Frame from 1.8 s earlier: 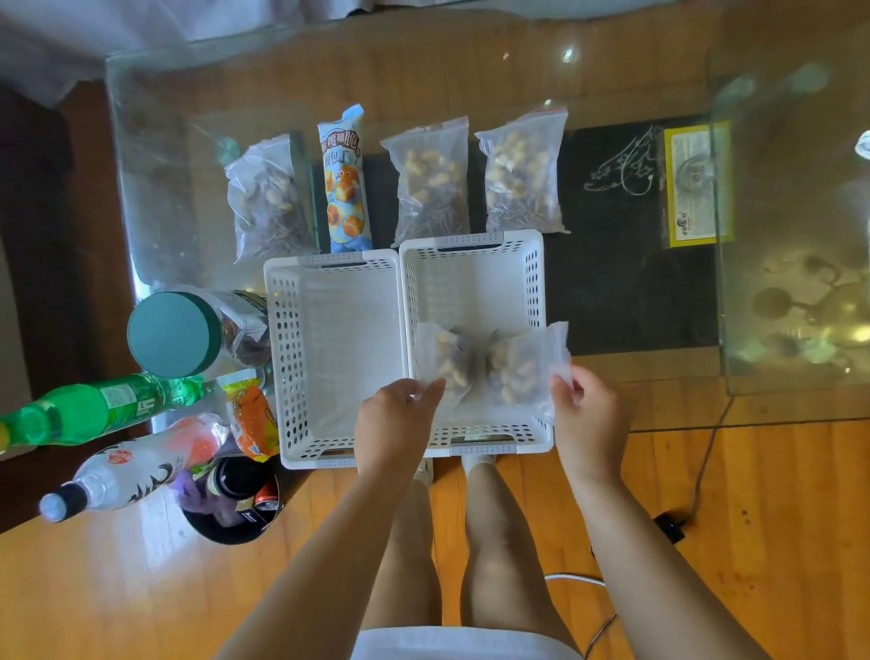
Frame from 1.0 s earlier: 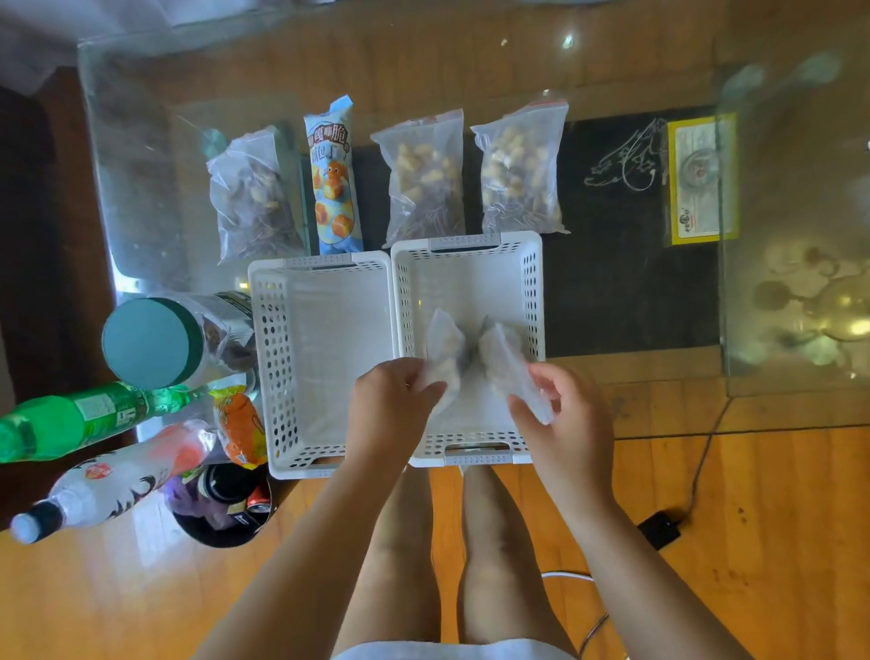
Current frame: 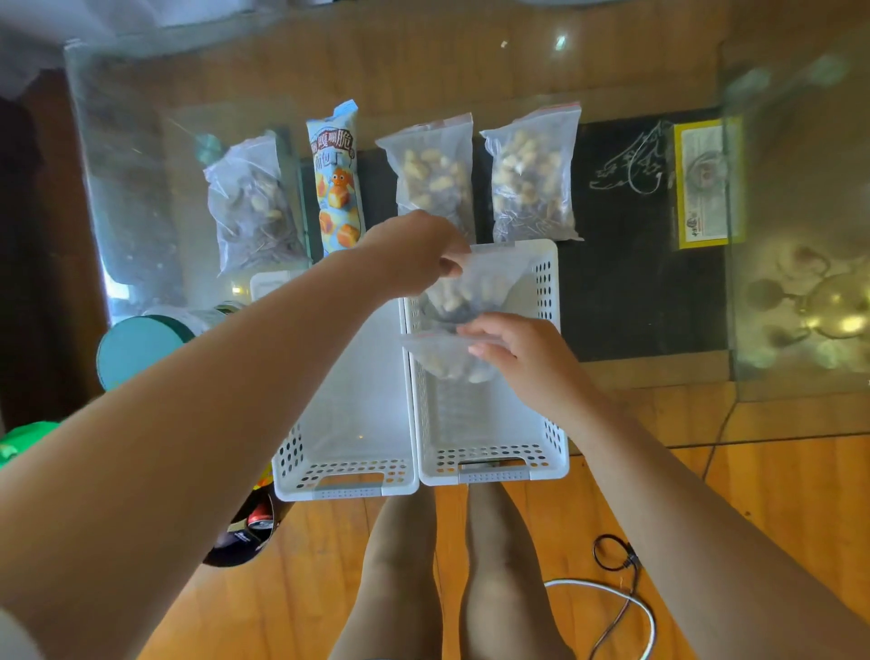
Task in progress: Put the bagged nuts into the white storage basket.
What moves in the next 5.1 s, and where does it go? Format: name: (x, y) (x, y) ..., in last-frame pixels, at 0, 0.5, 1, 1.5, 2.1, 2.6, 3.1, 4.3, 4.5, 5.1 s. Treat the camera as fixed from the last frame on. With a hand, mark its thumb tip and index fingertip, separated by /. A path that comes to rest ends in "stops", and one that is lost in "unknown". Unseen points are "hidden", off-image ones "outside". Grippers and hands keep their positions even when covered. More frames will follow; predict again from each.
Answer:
clear zip bag of nuts: (469, 282) (463, 267) (463, 263) (463, 249) stops
clear zip bag of nuts: (449, 354) (459, 333) (458, 333) (441, 324) (459, 321) stops
clear zip bag of nuts: (432, 171) (432, 171) (432, 171) (432, 171) (432, 171) (447, 178) (448, 164) (443, 159) (445, 152) (443, 129)
clear zip bag of nuts: (533, 176) (533, 176) (533, 176) (533, 176) (533, 176) (538, 189) (549, 149) (573, 127) (591, 119) (613, 156)
left hand: (454, 263)/(468, 245) (424, 242)/(428, 236) (422, 235)/(422, 239) (415, 196)/(422, 217) (429, 142)/(434, 113) (446, 159)/(458, 127) (440, 153)/(431, 171) (445, 108)/(442, 131) (444, 95)/(433, 127) (414, 115)/(394, 163)
right hand: (472, 343)/(458, 334) (483, 333)/(484, 334) (478, 343)/(510, 328) (468, 298)/(460, 301) (535, 130)/(526, 103) (549, 155)/(547, 152) (574, 137)/(571, 143) (603, 65)/(593, 102) (628, 32)/(608, 23) (657, 149)/(650, 152)

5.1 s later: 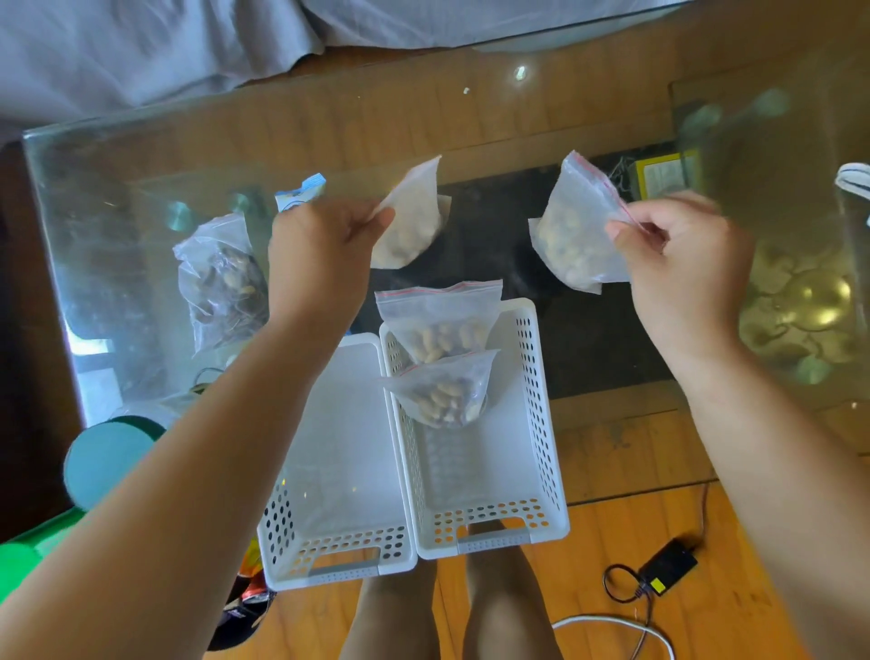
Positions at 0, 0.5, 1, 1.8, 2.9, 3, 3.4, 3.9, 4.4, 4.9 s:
clear zip bag of nuts: (409, 218) (460, 374) (500, 493) (463, 452) (468, 437) stops
clear zip bag of nuts: (580, 229) (588, 423) (502, 548) (454, 510) (478, 496) stops
clear zip bag of nuts: (222, 282) (222, 282) (222, 282) (222, 282) (222, 282) (222, 282) (222, 282) (204, 303) (242, 282) (637, 401)
left hand: (379, 205)/(363, 254) (414, 369)/(429, 331) (485, 509)/(495, 489) (431, 463)/(436, 447) (227, 455)/(210, 395) (179, 441)/(134, 380) (228, 448)/(170, 382) (226, 454)/(174, 380) (262, 416)/(187, 338) (508, 466)/(489, 378)
right hand: (622, 221)/(615, 221) (679, 448)/(665, 431) (545, 589)/(527, 579) (470, 509)/(457, 510) (426, 488)/(404, 435) (375, 450)/(357, 403) (206, 287)/(194, 247) (214, 276)/(204, 274) (280, 287)/(264, 257) (662, 422)/(668, 410)

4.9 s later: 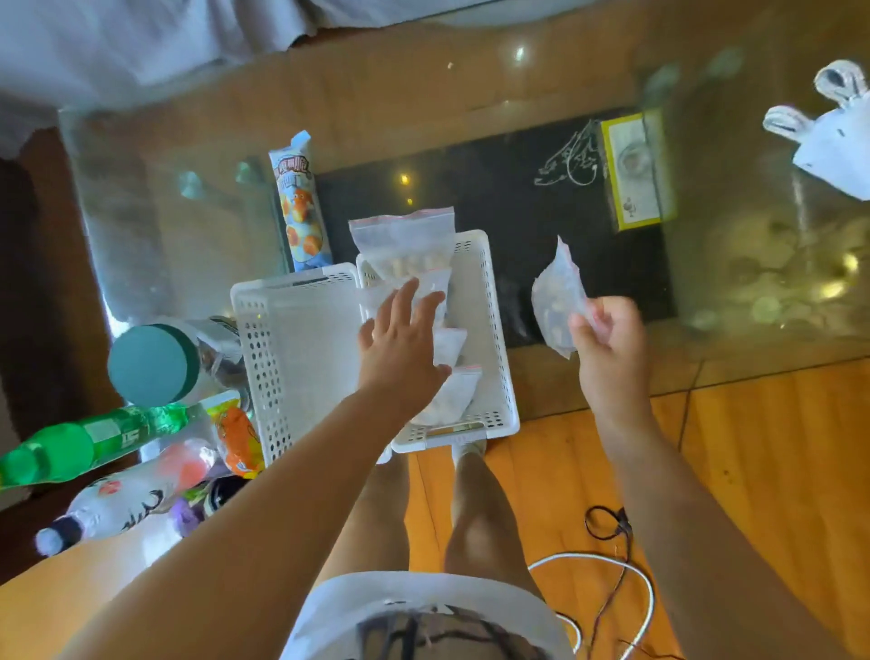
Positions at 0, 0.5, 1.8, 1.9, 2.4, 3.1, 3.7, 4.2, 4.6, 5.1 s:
clear zip bag of nuts: (446, 346) (446, 346) (384, 353) (383, 354) (382, 355) (384, 355) (408, 358) stops
clear zip bag of nuts: (560, 301) (552, 327) (544, 326) (521, 331) (482, 334) (504, 335) (467, 358) stops
long blue snack packet: (300, 205) (300, 205) (300, 205) (300, 205) (300, 205) (300, 205) (300, 205) (298, 199) (278, 185) (288, 285)
orange snack packet: (235, 435) (235, 435) (235, 435) (235, 435) (235, 435) (235, 435) (235, 435) (218, 430) (208, 428) (212, 448)
left hand: (456, 355)/(440, 285) (465, 376)/(475, 316) (464, 379)/(465, 344) (466, 377)/(466, 342) (466, 374)/(455, 347) (475, 346)/(488, 331) (233, 432)/(209, 419) (247, 431)/(258, 419) (245, 446)/(229, 419) (245, 478)/(237, 436)
right hand: (574, 310)/(580, 302) (579, 317)/(581, 326) (562, 328)/(570, 354) (542, 335)/(548, 357) (487, 336)/(503, 353) (508, 316)/(527, 293) (288, 279)/(267, 268) (287, 253)/(288, 249) (280, 239)/(273, 219) (302, 374)/(278, 346)

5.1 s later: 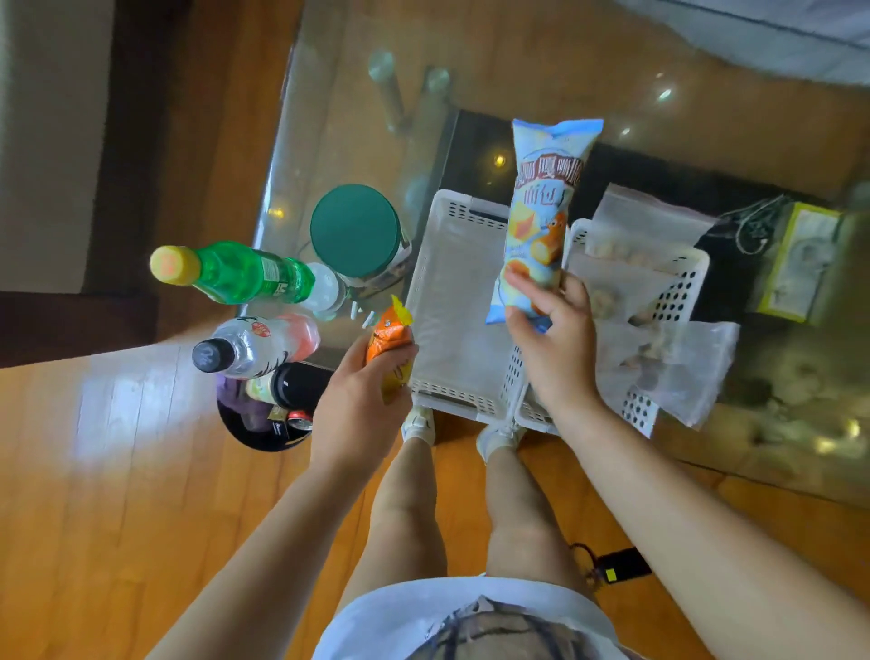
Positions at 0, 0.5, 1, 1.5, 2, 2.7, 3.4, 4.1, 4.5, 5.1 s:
long blue snack packet: (541, 218) (501, 317) (506, 309) (505, 308) (510, 302) (492, 291) stops
orange snack packet: (391, 340) (454, 309) (453, 295) (453, 308) (456, 312) (390, 304) stops
clear jar with green lid: (360, 237) (360, 237) (360, 237) (360, 237) (360, 237) (360, 237) (353, 279) (337, 333) (354, 338) (354, 338)
green bottle with yellow cap: (239, 272) (239, 272) (239, 272) (239, 272) (239, 272) (239, 272) (239, 272) (239, 272) (260, 249) (390, 214)
clear bottle with black cap: (258, 344) (258, 344) (258, 344) (258, 344) (258, 344) (258, 344) (243, 345) (209, 338) (204, 313) (319, 208)
left hand: (406, 383)/(414, 340) (455, 342)/(469, 308) (452, 339)/(462, 298) (448, 358)/(436, 297) (442, 344)/(445, 302) (239, 363)/(222, 329) (236, 362)/(228, 315) (208, 346)/(198, 306) (207, 320)/(195, 287) (330, 210)/(334, 179)
right hand: (512, 310)/(503, 273) (464, 376)/(468, 348) (466, 369)/(477, 339) (463, 369)/(488, 326) (464, 358)/(486, 313) (330, 265)/(358, 173) (337, 321)/(319, 239) (243, 321)/(261, 228) (214, 265)/(225, 220) (350, 221)/(376, 180)

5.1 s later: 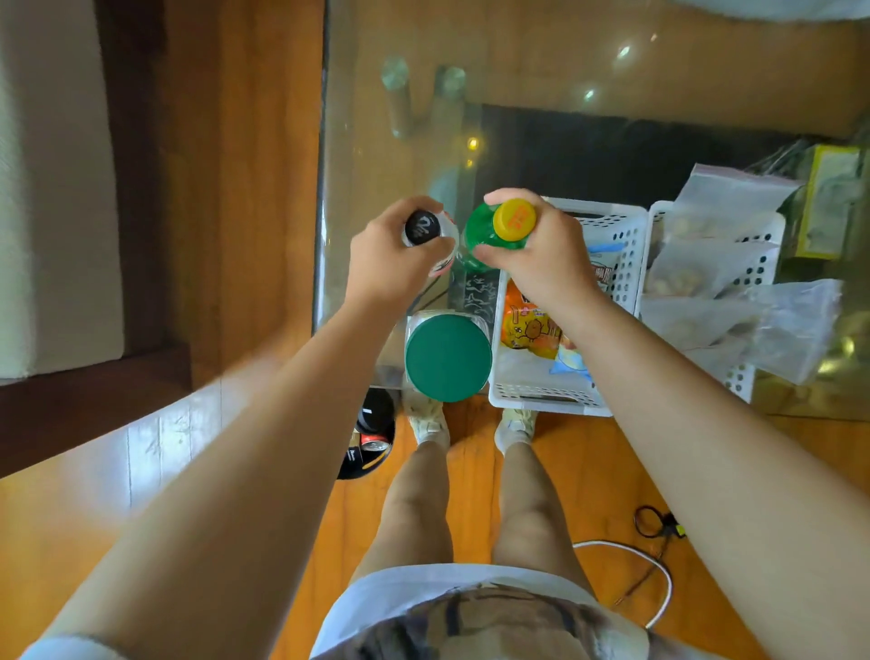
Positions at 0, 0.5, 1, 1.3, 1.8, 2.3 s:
clear jar with green lid: (447, 355) (447, 355) (447, 355) (450, 344) (453, 316) (452, 316)
left hand: (449, 239)/(444, 206) (439, 216)/(452, 208) (451, 347)/(398, 309) (444, 352)/(432, 325) (447, 323)/(433, 304) (447, 322)/(431, 306)
right hand: (469, 247)/(484, 200) (472, 266)/(475, 208) (473, 276)/(538, 210) (478, 293)/(535, 243) (478, 245)/(491, 210) (462, 257)/(473, 185)

